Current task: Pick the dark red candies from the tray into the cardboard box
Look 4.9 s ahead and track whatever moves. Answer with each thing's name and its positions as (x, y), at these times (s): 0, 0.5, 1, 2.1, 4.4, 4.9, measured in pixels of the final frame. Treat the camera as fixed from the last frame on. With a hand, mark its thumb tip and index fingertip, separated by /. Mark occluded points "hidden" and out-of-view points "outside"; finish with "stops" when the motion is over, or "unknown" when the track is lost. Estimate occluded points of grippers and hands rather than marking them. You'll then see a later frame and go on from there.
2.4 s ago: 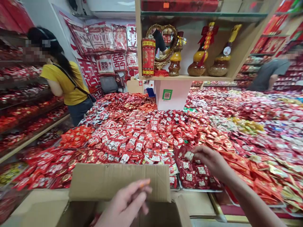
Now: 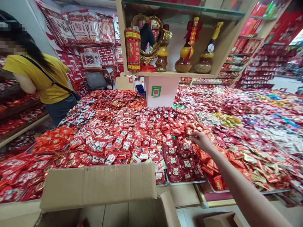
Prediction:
dark red candy packet: hidden hidden hidden (124, 210) (185, 147) (185, 148)
right hand: (188, 138)/(190, 138) (184, 140)/(183, 140) (182, 165)/(181, 160) (134, 226)/(130, 226) (187, 146)/(183, 143) (191, 172)/(188, 175)

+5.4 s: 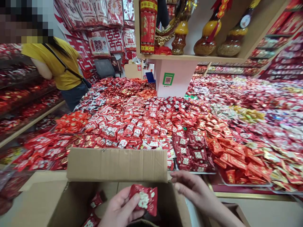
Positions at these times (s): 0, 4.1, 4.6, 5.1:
dark red candy packet: (97, 201) (97, 201) (97, 204) (96, 208)
right hand: (176, 184)/(171, 176) (203, 133)/(205, 132) unknown

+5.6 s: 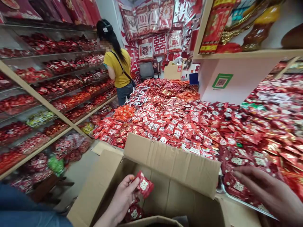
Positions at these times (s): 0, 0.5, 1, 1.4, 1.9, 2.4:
dark red candy packet: (144, 185) (166, 196) (170, 192) (170, 192) (176, 195) (169, 183)
left hand: (140, 179)/(136, 183) (162, 187)/(164, 182) (163, 181)/(166, 181) (163, 177)/(164, 185) (167, 198)/(169, 180) (168, 185)/(164, 169)
right hand: (231, 179)/(227, 174) (173, 191)/(170, 196) (173, 200)/(175, 196) (178, 196)/(178, 192) (179, 197)/(180, 183) (183, 194)/(179, 182)

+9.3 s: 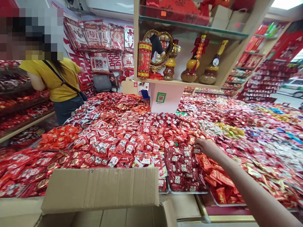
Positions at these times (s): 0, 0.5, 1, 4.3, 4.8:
right hand: (197, 145)/(197, 148) (183, 155)/(180, 159) (182, 162)/(180, 158) outside outside

